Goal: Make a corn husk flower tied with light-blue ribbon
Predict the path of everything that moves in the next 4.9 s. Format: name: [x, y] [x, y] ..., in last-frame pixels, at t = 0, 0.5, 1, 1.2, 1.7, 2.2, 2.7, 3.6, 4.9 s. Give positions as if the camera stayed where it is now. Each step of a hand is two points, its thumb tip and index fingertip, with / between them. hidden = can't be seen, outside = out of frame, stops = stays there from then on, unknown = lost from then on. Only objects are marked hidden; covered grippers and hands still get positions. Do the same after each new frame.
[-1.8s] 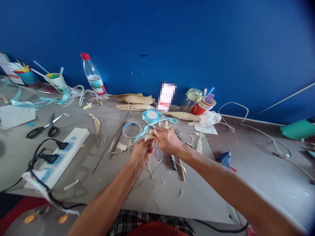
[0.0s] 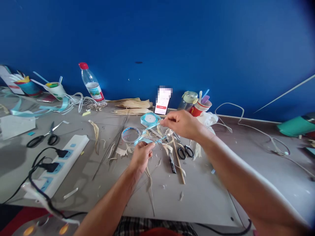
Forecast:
corn husk flower on wire stem: [154, 136] [149, 136] [149, 136] [148, 136] [147, 136] [147, 134] [145, 138] [166, 133] [200, 141]
light-blue ribbon strand: [144, 136] [145, 135] [143, 136] [143, 136] [142, 137] [142, 138] [141, 136] [156, 130] [177, 133]
left hand: [157, 143]/[149, 148] [157, 146]/[148, 150] [156, 145]/[149, 149] [156, 144]/[147, 149] [156, 142]/[148, 148] [153, 140]/[144, 146] [153, 142]/[145, 147] [157, 137]/[152, 141] [186, 143]/[183, 146]
right hand: [161, 122]/[163, 126] [153, 137]/[149, 127] [154, 137]/[152, 128] [152, 137]/[150, 128] [153, 137]/[156, 139] [150, 121]/[147, 122] [147, 135]/[148, 138] [183, 138]/[181, 135] [194, 138]/[193, 143]

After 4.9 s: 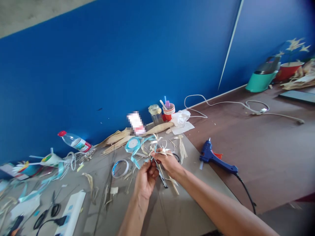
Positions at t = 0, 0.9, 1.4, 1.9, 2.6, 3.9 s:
corn husk flower on wire stem: [161, 152] [159, 152] [159, 152] [160, 151] [153, 149] [151, 152]
light-blue ribbon strand: [139, 156] [138, 156] [140, 155] [140, 153] [143, 151] [140, 150]
right hand: [152, 154]/[155, 158] [151, 154]/[154, 157] [151, 154]/[155, 156] [151, 153]/[156, 155] [147, 159]/[147, 159] [146, 158]/[148, 161]

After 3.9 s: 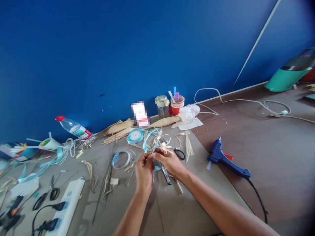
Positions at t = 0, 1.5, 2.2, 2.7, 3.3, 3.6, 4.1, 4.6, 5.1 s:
light-blue ribbon strand: [147, 145] [152, 153] [151, 155] [151, 153] [150, 147] stops
right hand: [153, 154]/[155, 157] [157, 152]/[158, 157] [156, 154]/[159, 159] [156, 154]/[160, 157] [151, 161]/[153, 158] [153, 158]/[155, 158] [153, 159]/[155, 160] [155, 162]/[157, 162] [155, 155]/[160, 159]

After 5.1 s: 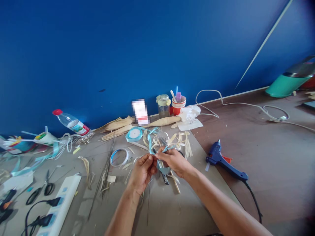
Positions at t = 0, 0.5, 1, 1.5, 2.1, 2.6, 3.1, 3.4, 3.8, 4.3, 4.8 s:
corn husk flower on wire stem: [163, 145] [159, 143] [153, 140] [157, 139] [156, 143] [153, 144] [148, 145] stops
left hand: [154, 156]/[155, 160] [158, 165]/[155, 167] [159, 160]/[159, 165] [154, 157]/[157, 160] [153, 157]/[155, 153] [153, 158]/[154, 157] [153, 156]/[152, 157] [151, 155]/[149, 159] [152, 154]/[150, 156] [154, 154]/[152, 154] [154, 156]/[154, 156]
right hand: [155, 154]/[159, 159] [154, 157]/[159, 161] [155, 151]/[160, 155] [155, 151]/[160, 156] [154, 160]/[158, 166] [154, 162]/[158, 166] [154, 162]/[155, 167] [154, 162]/[155, 167] [154, 162]/[156, 165] [155, 161]/[155, 164] [157, 163]/[158, 164]

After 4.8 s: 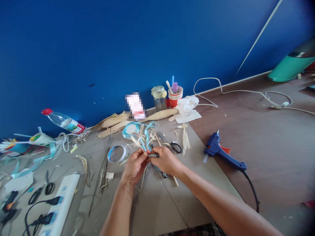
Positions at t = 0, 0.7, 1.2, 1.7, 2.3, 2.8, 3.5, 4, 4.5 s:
corn husk flower on wire stem: [142, 142] [142, 143] [143, 139] [143, 141] [151, 138] [147, 143] [144, 148] [150, 149] [154, 143]
light-blue ribbon strand: [147, 142] [146, 143] [147, 143] [145, 143] [146, 141] [146, 134] [143, 135] [145, 139] [144, 145]
left hand: [149, 152]/[149, 153] [149, 153]/[149, 154] [151, 154]/[149, 152] [148, 152]/[148, 152] [148, 151]/[145, 145] [148, 150]/[145, 148] [149, 152]/[147, 152] [146, 152]/[145, 150] [147, 154]/[143, 149]
right hand: [152, 159]/[153, 161] [151, 159]/[152, 161] [152, 157]/[152, 160] [148, 154]/[149, 159] [150, 151]/[151, 157] [150, 155]/[149, 162] [148, 157]/[149, 162] [149, 153]/[148, 154] [148, 148]/[151, 151]

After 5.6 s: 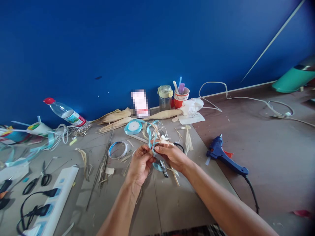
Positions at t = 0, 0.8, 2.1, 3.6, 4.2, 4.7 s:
corn husk flower on wire stem: [159, 138] [160, 137] [159, 139] [135, 132] [116, 129] [124, 129]
light-blue ribbon strand: [151, 143] [152, 140] [153, 142] [145, 143] [134, 140] [138, 140]
left hand: [155, 152]/[148, 151] [157, 154]/[154, 150] [159, 156]/[157, 157] [139, 145]/[136, 145] [128, 143]/[124, 144] [134, 143]/[129, 143]
right hand: [155, 148]/[154, 145] [155, 148]/[157, 150] [155, 152]/[156, 152] [170, 141]/[166, 142] [165, 148]/[159, 151] [168, 140]/[161, 138]

